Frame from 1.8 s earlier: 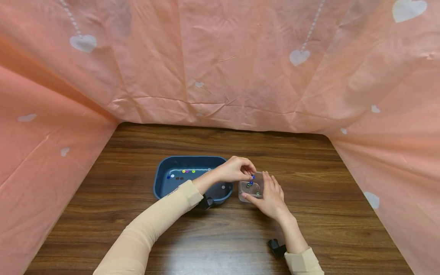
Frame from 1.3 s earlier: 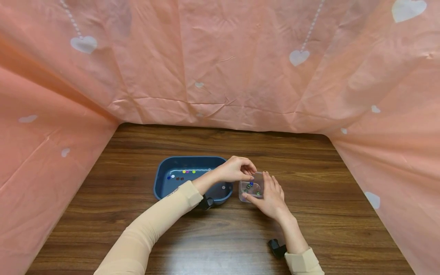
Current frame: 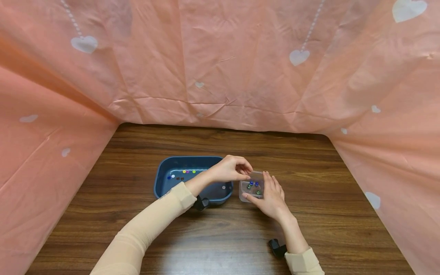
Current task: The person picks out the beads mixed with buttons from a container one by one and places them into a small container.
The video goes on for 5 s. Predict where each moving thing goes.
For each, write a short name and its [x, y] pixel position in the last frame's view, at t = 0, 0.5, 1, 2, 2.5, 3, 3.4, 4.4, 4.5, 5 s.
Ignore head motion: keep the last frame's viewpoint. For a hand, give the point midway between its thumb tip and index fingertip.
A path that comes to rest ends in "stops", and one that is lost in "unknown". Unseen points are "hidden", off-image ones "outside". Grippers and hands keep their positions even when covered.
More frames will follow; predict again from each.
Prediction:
left hand: [255, 175] [249, 176] [246, 176] [232, 177] [225, 178] [218, 180] [214, 182] [205, 192] [204, 193] [202, 198]

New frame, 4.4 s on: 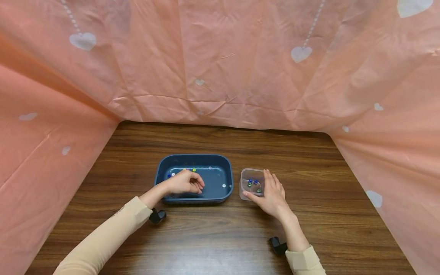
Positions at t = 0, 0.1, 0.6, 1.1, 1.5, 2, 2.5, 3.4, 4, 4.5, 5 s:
left hand: [205, 190] [205, 191] [202, 197] [200, 198] [204, 198] [203, 198] [194, 196] [182, 193] [173, 188] [174, 189] [178, 191]

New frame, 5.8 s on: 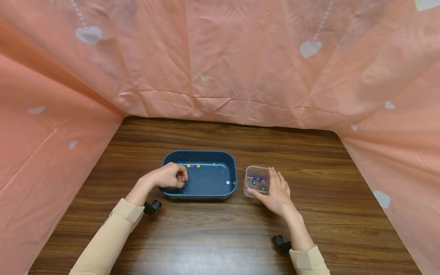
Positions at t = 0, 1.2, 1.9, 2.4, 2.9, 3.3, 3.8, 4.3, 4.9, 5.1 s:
clear greenish glass bead: hidden [203, 169] [221, 171] [235, 171] [244, 170] [253, 171] [259, 170] [263, 172] [256, 182] [256, 182]
left hand: [188, 183] [208, 170] [225, 170] [237, 171] [245, 170] [252, 169] [259, 169] [265, 170] stops

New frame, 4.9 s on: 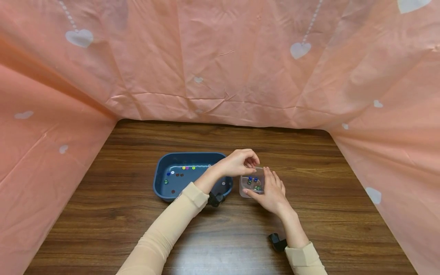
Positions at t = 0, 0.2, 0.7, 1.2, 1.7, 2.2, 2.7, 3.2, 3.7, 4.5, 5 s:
left hand: [261, 168] [261, 168] [259, 167] [257, 167] [252, 165] [244, 163] [236, 162] [231, 162] [224, 162] [207, 163] [198, 165]

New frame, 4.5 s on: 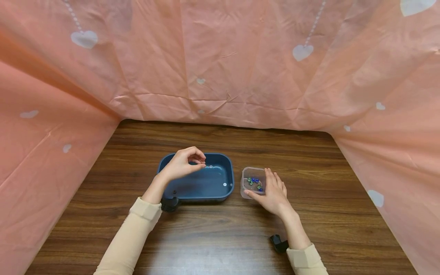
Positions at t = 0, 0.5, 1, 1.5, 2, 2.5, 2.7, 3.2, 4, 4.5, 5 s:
green glass bead: [167, 182] [167, 182] [167, 182] [167, 182] [167, 182] [167, 182] hidden hidden hidden [178, 172] [186, 171]
left hand: [209, 164] [200, 165] [189, 169] [182, 171] [180, 174] [178, 177] [177, 179] [173, 178] [178, 177] [185, 173] [193, 172]

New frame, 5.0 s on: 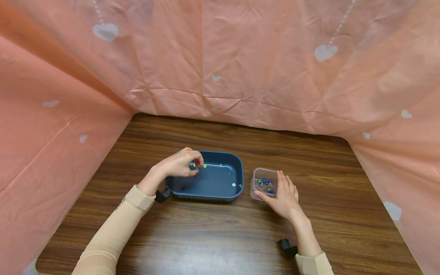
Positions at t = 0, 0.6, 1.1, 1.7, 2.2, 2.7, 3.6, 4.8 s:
green glass bead: [197, 169] [205, 168] [209, 166] [223, 167] [234, 169] [244, 170] [266, 172] [265, 186]
left hand: [203, 170] [209, 169] [215, 167] [229, 168] [240, 170] [249, 171] [271, 173] [273, 171]

